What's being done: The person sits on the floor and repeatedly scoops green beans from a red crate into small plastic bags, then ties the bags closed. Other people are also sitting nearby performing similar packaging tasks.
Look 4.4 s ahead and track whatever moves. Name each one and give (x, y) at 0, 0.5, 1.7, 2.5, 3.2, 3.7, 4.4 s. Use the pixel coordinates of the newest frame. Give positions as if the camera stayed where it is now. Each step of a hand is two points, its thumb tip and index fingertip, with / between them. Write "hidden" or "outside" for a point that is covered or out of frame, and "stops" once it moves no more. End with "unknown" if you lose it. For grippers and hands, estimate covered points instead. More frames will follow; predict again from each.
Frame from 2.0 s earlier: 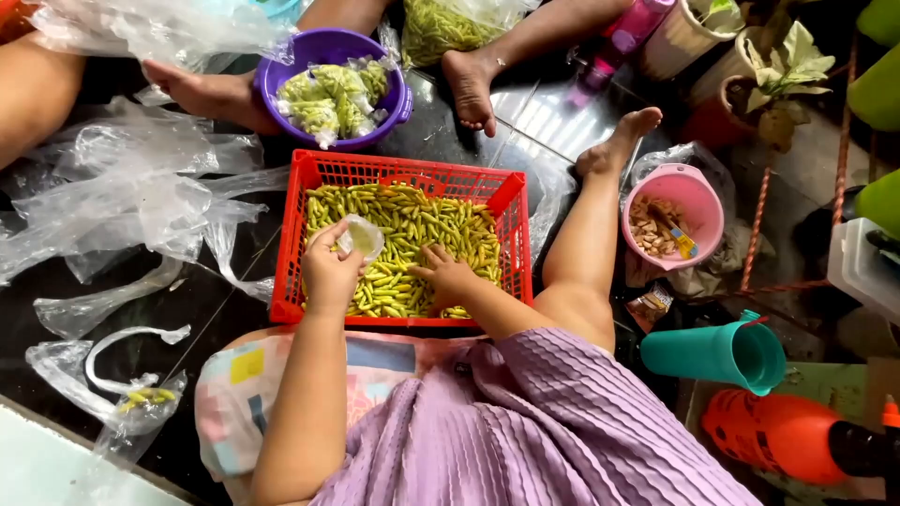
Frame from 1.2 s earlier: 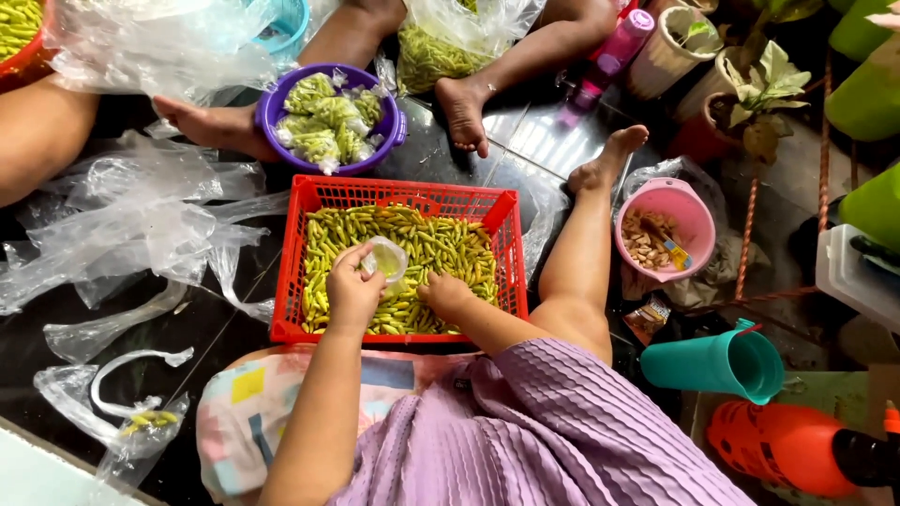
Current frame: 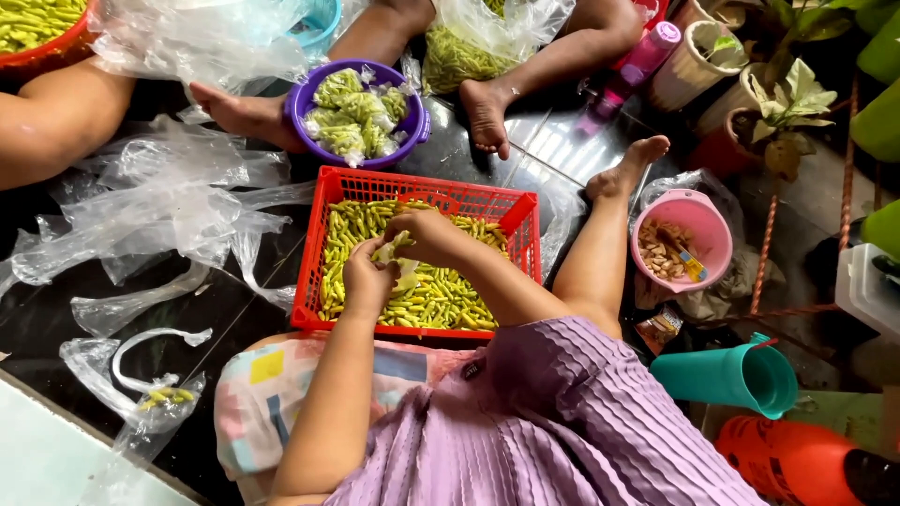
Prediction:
small clear plastic bag: (401, 270) (398, 254) (404, 265) (407, 266) (425, 265) (418, 241) (404, 264)
left hand: (392, 264)/(385, 239) (394, 270)/(390, 247) (402, 276)/(408, 261) (400, 266)/(390, 260) (420, 251)/(418, 246) (413, 242)/(412, 225) (386, 265)/(396, 260)
right hand: (394, 254)/(385, 241) (404, 252)/(404, 229) (413, 256)/(409, 249) (261, 75)/outside (432, 236)/(439, 231) (432, 249)/(427, 242) outside

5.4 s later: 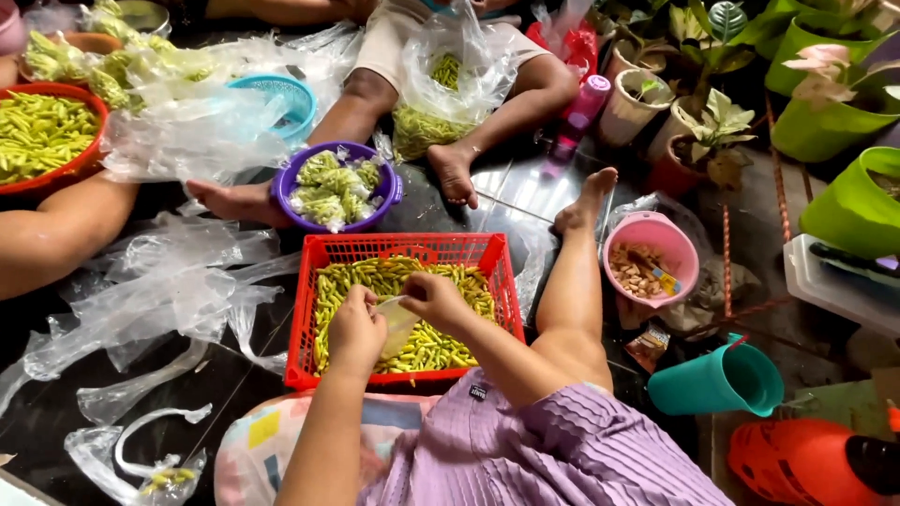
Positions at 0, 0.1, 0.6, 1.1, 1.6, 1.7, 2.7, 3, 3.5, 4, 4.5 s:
small clear plastic bag: (395, 323) (393, 323) (386, 322) (392, 320) (392, 315) (397, 316) (401, 288) (436, 286) (416, 293) (446, 300) (395, 273)
left hand: (373, 318)/(372, 304) (378, 315)/(372, 315) (375, 299)/(364, 304) (383, 297)/(373, 292) (371, 290)/(363, 291) (394, 289)/(387, 290) (415, 294)/(425, 314) (428, 301)/(423, 312) (396, 301)/(396, 303) (460, 260)/(457, 257) (397, 256)/(395, 256)
right hand: (397, 303)/(399, 295) (398, 300)/(400, 290) (424, 188)/(439, 130) (422, 320)/(404, 305) (416, 333)/(412, 265) (389, 341)/(384, 269) (439, 244)/(453, 206) (421, 312)/(380, 301) (455, 296)/(463, 284) (436, 247)/(424, 245) (400, 282)/(401, 286)

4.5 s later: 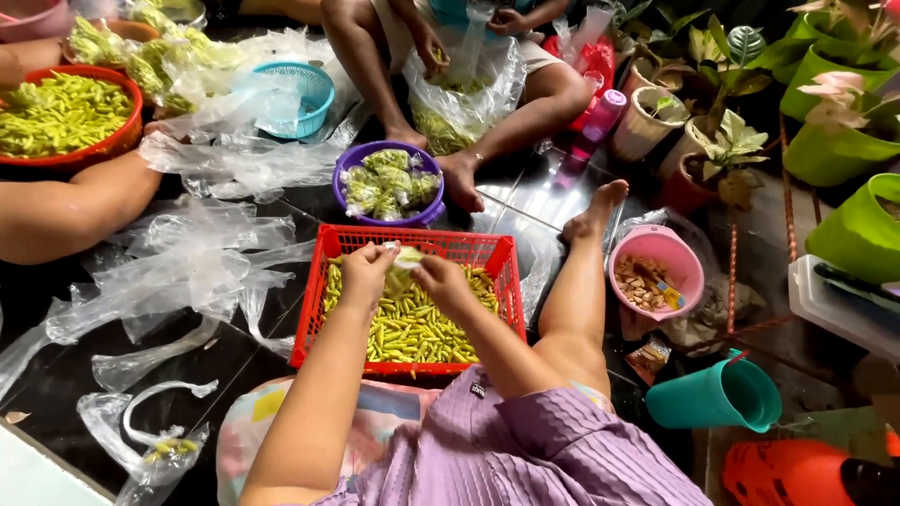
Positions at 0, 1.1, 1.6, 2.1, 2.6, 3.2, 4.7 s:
small clear plastic bag: (404, 264) (438, 300) (423, 312) (428, 316) (430, 324) (437, 333) hidden
left hand: (407, 248)/(405, 248) (431, 285)/(437, 289) (452, 351)/(434, 317) (449, 364)/(436, 334) (451, 348)/(443, 309) (463, 351)/(449, 313) (289, 318)/(283, 312)
right hand: (408, 273)/(409, 277) (423, 276)/(423, 266) (425, 303)/(427, 294) (429, 317)/(429, 299) (437, 309)/(429, 297) (435, 324)/(431, 306) (523, 327)/(522, 314)

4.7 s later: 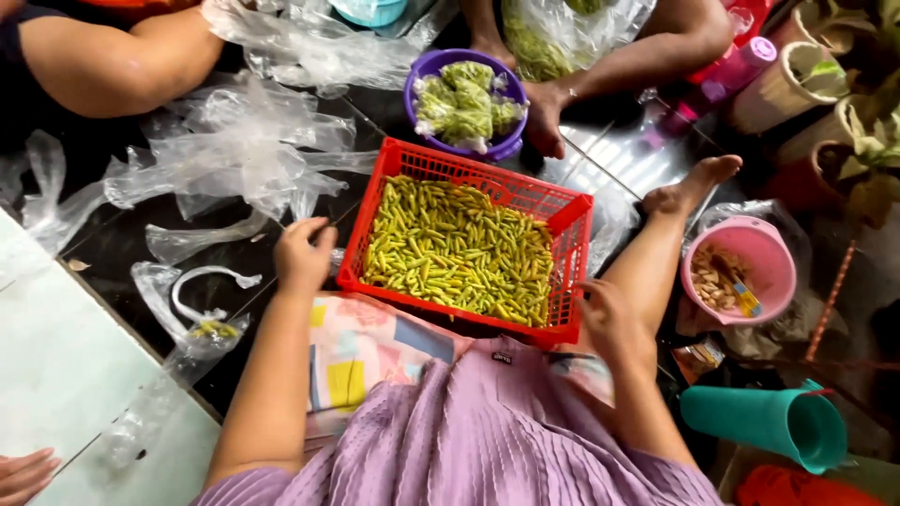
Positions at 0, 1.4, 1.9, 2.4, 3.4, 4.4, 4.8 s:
small clear plastic bag: hidden (168, 134) (426, 185) (455, 249) (475, 305) (486, 296) (467, 297)
left hand: (331, 228)/(327, 221) (181, 128)/(175, 117) (355, 237)/(361, 223) (411, 287)/(426, 261) (485, 339)/(484, 336) (471, 335)/(471, 331) (481, 344)/(473, 335)
right hand: (574, 297)/(576, 284) (589, 386)/(597, 376) (596, 340)/(596, 344) (575, 332)/(577, 326) (507, 352)/(508, 351) (502, 330)/(507, 322) (502, 326)/(511, 317)

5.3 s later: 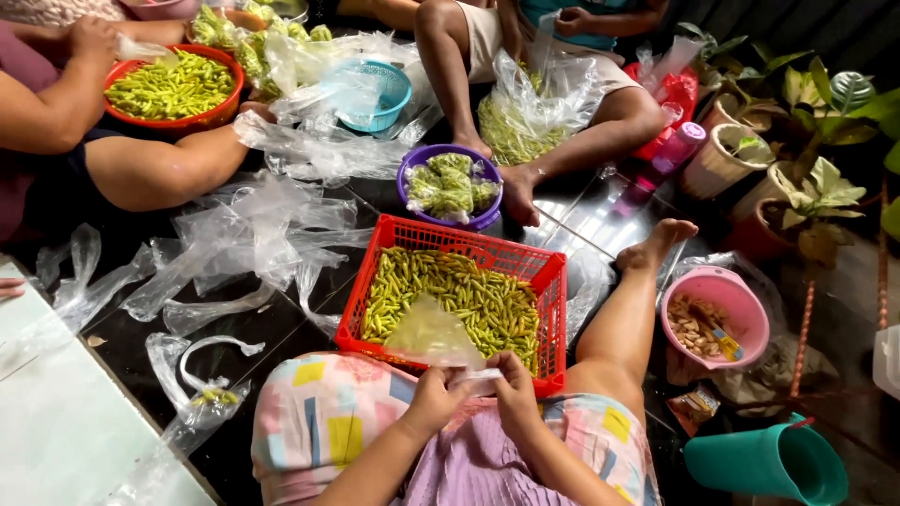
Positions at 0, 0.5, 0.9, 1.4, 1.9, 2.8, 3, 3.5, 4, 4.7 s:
small clear plastic bag: (439, 342) (445, 323) (459, 299) (458, 307) (465, 334) (403, 316) stops
left hand: (476, 381)/(475, 375) (454, 362)/(451, 357) (452, 340)/(444, 338) (430, 338)/(425, 342) (458, 352)/(453, 342) (425, 320)/(393, 309) (424, 320)/(396, 303) stops
right hand: (492, 381)/(492, 367) (502, 359)/(510, 330) (481, 385)/(491, 316) (470, 349)/(479, 318) (479, 374)/(469, 344) (444, 355)/(437, 305) (448, 361)/(438, 312) (455, 356)/(448, 312) (434, 363)/(423, 328) (465, 302)/(478, 266)

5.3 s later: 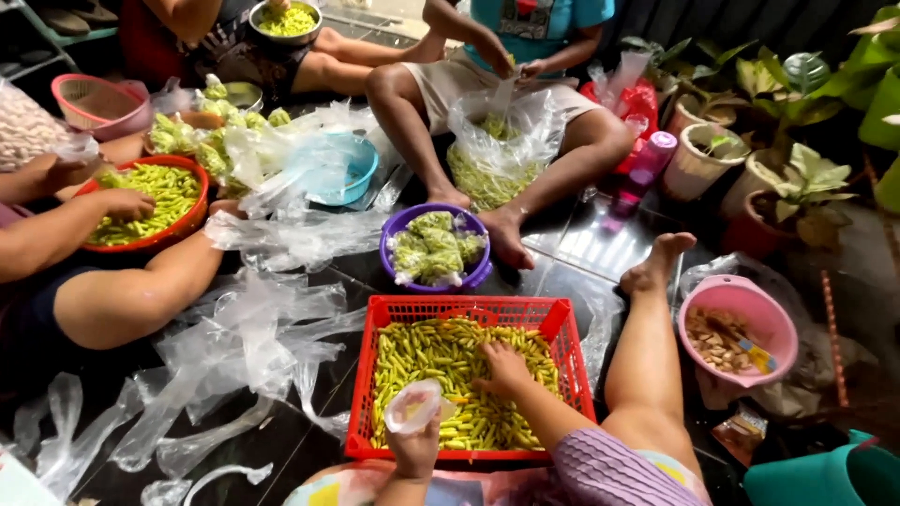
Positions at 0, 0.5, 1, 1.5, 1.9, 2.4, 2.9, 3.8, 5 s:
small clear plastic bag: (416, 406) (424, 412) (427, 418) (430, 417) (435, 404) (443, 383) (453, 368) (463, 372) (460, 375)
handful of green beans: hidden hidden hidden hidden hidden (500, 397) (518, 355) (474, 357) hidden
left hand: (437, 409)/(415, 395) (446, 414)/(424, 399) (445, 422)/(427, 412) (449, 420)/(428, 408) (451, 408)/(432, 397) (464, 388)/(436, 371) (474, 372)/(451, 361) (471, 374)/(465, 363) (482, 379)/(453, 355)
right hand: (472, 383)/(476, 345) (480, 394)/(494, 355) (481, 409)/(489, 367) (492, 425)/(488, 381) (503, 413)/(488, 374) (498, 400)/(489, 364) (515, 343)/(512, 330) (475, 373)/(468, 368) (471, 382)/(461, 373)

